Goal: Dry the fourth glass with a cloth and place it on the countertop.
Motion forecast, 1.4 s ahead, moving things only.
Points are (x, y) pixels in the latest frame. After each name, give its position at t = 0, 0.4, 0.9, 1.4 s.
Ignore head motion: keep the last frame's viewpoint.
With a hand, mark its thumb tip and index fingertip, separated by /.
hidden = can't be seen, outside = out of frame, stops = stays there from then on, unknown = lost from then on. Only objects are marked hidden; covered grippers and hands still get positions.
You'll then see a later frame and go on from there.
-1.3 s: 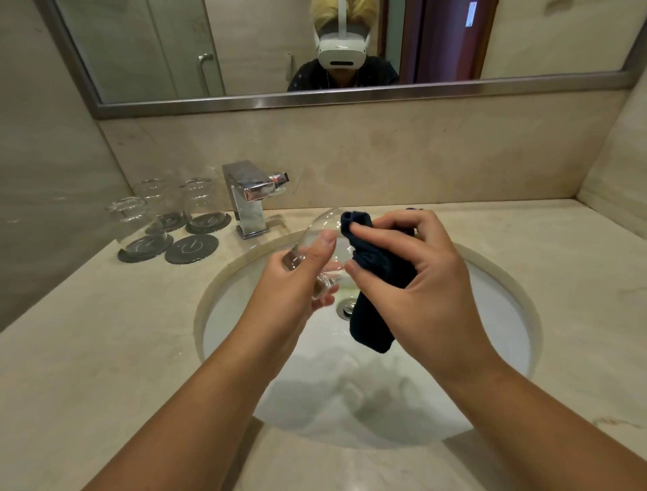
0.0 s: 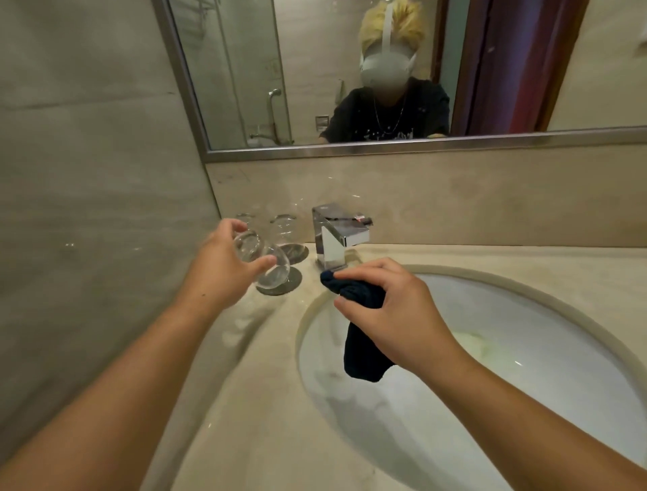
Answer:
clear drinking glass: (263, 261) (275, 261) (279, 263) (277, 267)
dark blue cloth: (364, 324) (366, 325) (363, 329) (432, 342)
left hand: (276, 258)/(245, 229) (290, 257)/(268, 229) (292, 258)/(270, 229) (375, 292)/(363, 255)
right hand: (339, 300)/(334, 275) (343, 302)/(337, 279) (338, 306)/(333, 283) (401, 317)/(392, 288)

